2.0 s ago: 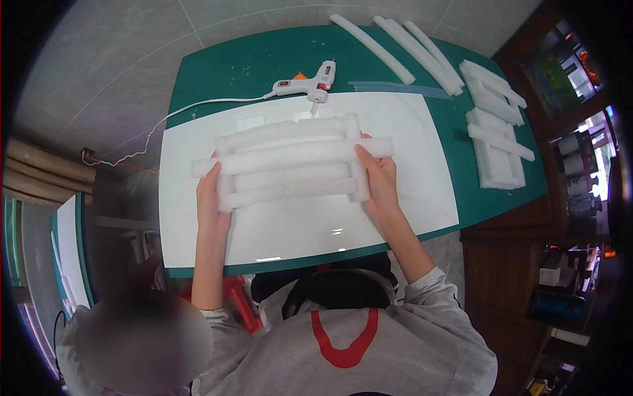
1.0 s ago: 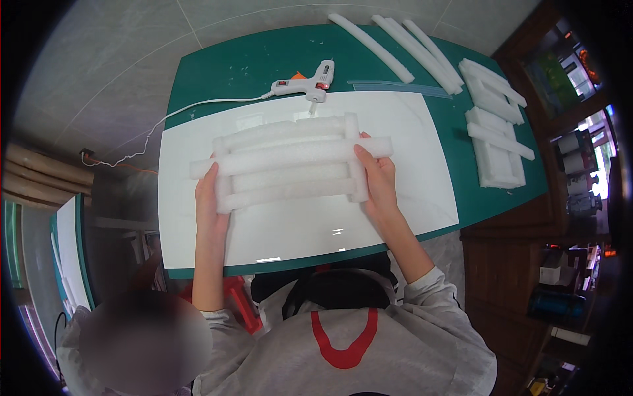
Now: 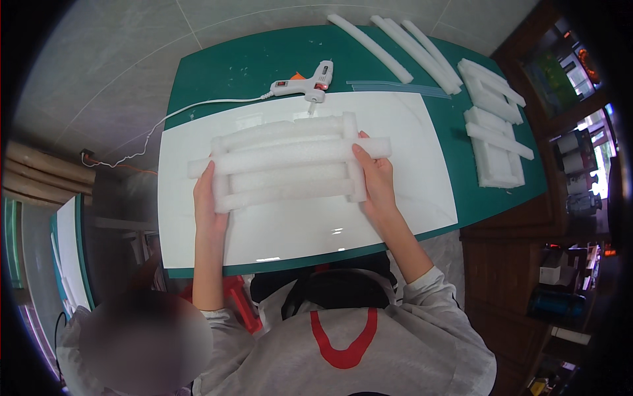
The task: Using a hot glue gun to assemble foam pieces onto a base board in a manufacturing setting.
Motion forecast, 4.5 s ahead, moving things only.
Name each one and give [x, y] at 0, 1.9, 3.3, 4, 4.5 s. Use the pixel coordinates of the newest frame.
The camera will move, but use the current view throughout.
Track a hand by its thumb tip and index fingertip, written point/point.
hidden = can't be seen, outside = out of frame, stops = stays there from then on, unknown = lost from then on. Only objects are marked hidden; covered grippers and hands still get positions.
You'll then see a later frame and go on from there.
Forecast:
white foam tray frame with crossbar: [287, 159] [288, 160] [334, 154] [468, 122] [495, 116]
right hand: [354, 147]/[357, 137] [355, 147]/[354, 136] [415, 150]/[408, 137] [522, 145]/[509, 136] [541, 133]/[525, 128]

